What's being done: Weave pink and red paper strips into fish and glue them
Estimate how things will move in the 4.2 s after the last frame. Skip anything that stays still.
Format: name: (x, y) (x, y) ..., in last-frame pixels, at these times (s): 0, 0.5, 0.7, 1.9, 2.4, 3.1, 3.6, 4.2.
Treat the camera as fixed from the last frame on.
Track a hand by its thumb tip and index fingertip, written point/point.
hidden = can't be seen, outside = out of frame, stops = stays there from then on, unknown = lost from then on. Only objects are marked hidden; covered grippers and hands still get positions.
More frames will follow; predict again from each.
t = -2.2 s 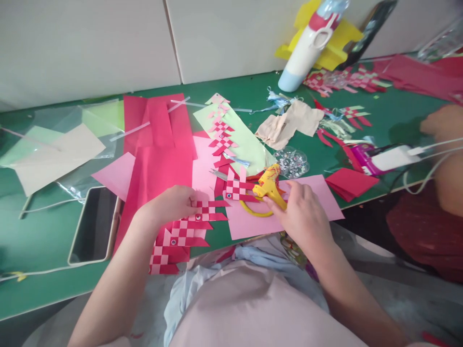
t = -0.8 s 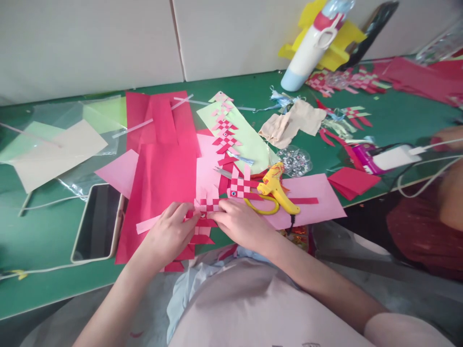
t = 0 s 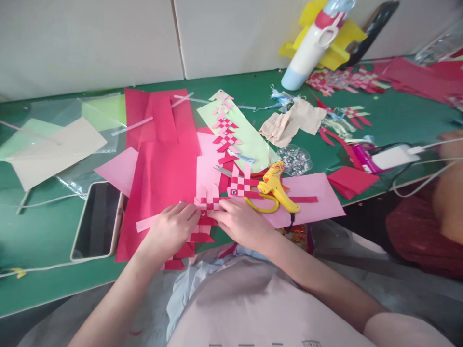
left hand: (192, 215)/(198, 215) (198, 214)/(198, 218) (192, 209)/(193, 214) (190, 209)/(195, 211) (192, 206)/(191, 212) (190, 218)/(201, 212) (179, 215)/(197, 203) (175, 219)/(202, 204)

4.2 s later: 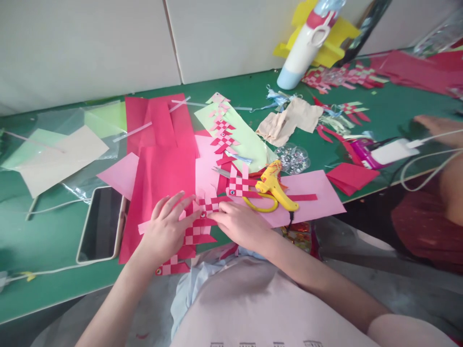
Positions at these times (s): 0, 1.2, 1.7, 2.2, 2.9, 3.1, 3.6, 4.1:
left hand: (176, 220)/(202, 206) (173, 216)/(201, 201) (173, 212)/(198, 197) (172, 234)/(179, 217) (198, 240)/(193, 227) (212, 229)/(205, 218) (205, 222)/(203, 221) (205, 223)/(202, 224)
right hand: (220, 220)/(212, 221) (222, 220)/(212, 220) (221, 221)/(210, 220) (228, 216)/(220, 217) (235, 217)/(230, 219) (253, 208)/(250, 210) (271, 204)/(271, 200) (275, 196)/(281, 193)

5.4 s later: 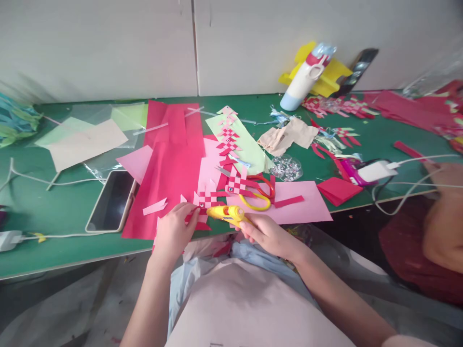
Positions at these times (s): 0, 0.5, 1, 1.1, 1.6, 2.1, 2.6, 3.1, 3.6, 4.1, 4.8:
yellow hot glue gun: (229, 214) (225, 213) (228, 210) (225, 210) (227, 210) (229, 209) (235, 202) (224, 209) (217, 207) stops
right hand: (239, 222)/(240, 233) (236, 221)/(241, 234) (240, 219)/(246, 231) (236, 219)/(245, 231) (237, 218)/(245, 229) (238, 217)/(245, 230) (245, 207)/(249, 225) (232, 215)/(243, 231) (228, 214)/(239, 230) (228, 213)/(237, 229) (227, 211)/(241, 227)

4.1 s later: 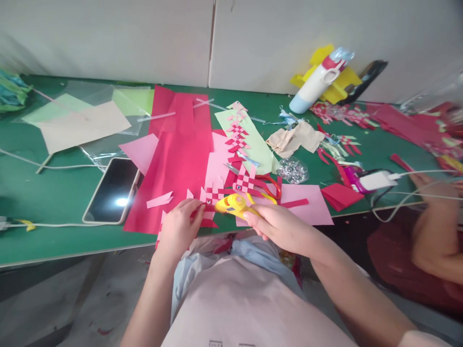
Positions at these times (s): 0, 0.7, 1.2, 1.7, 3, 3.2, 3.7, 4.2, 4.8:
yellow hot glue gun: (236, 205) (233, 203) (236, 203) (233, 202) (236, 204) (241, 200) (261, 191) (258, 194) (254, 195)
left hand: (201, 206)/(204, 208) (200, 206)/(203, 209) (201, 206)/(204, 209) (200, 206)/(203, 208) (202, 206)/(204, 209) (203, 207)/(204, 209) (212, 215)/(211, 213) (214, 222)/(215, 209) (217, 223)/(218, 210)
right hand: (242, 212)/(248, 228) (240, 210)/(253, 226) (242, 208)/(256, 226) (242, 208)/(252, 226) (244, 211)/(261, 230) (253, 207)/(262, 228) (273, 198)/(270, 215) (269, 199)/(267, 218) (265, 202)/(262, 219)

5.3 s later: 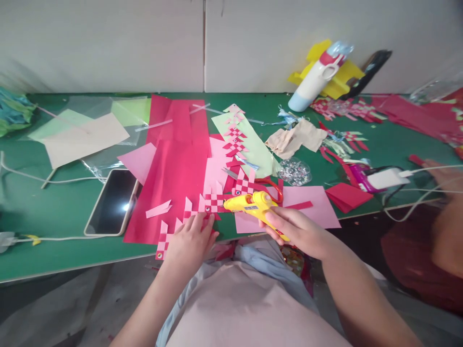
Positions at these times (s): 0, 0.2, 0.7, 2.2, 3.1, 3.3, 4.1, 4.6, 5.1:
yellow hot glue gun: (253, 204) (252, 203) (248, 195) (250, 204) (263, 221) (265, 221) (265, 219) stops
left hand: (213, 230)/(212, 216) (218, 234)/(217, 217) (198, 220)/(206, 209) (210, 236)/(211, 228) (217, 246)/(218, 229) (215, 244)/(215, 228) (215, 230)/(215, 229) (218, 231)/(216, 231) (211, 227)/(210, 229)
right hand: (264, 212)/(263, 229) (263, 211)/(261, 228) (259, 202)/(254, 215) (260, 213)/(256, 226) (277, 232)/(268, 245) (279, 233)/(270, 246) (278, 231)/(269, 244) stops

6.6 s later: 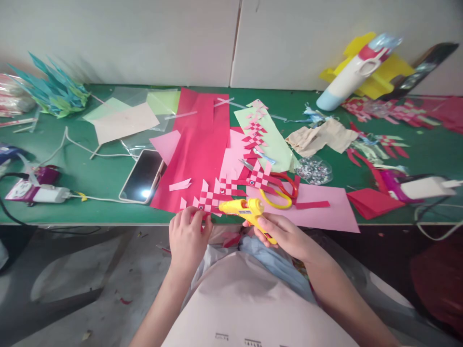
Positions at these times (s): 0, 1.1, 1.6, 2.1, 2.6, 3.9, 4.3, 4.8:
yellow hot glue gun: (245, 210) (247, 209) (254, 203) (248, 204) (251, 188) (236, 183) (247, 179) (240, 182)
chain of large pink and red woven paper fish: (208, 200) (208, 200) (213, 192) (213, 189) (213, 189) (210, 188) (213, 188) (215, 192)
left hand: (208, 217)/(205, 215) (207, 217)/(206, 219) (209, 202)/(207, 207) (204, 198)/(201, 200) (198, 193)/(195, 197) (192, 189)/(191, 194) (199, 192)/(197, 198) (205, 197)/(203, 203)
right hand: (256, 217)/(247, 229) (257, 215)/(257, 232) (265, 211)/(256, 224) (260, 209)/(255, 228) (260, 193)/(242, 204) (244, 189)/(226, 196) (254, 185)/(235, 192) (247, 188)/(229, 196)

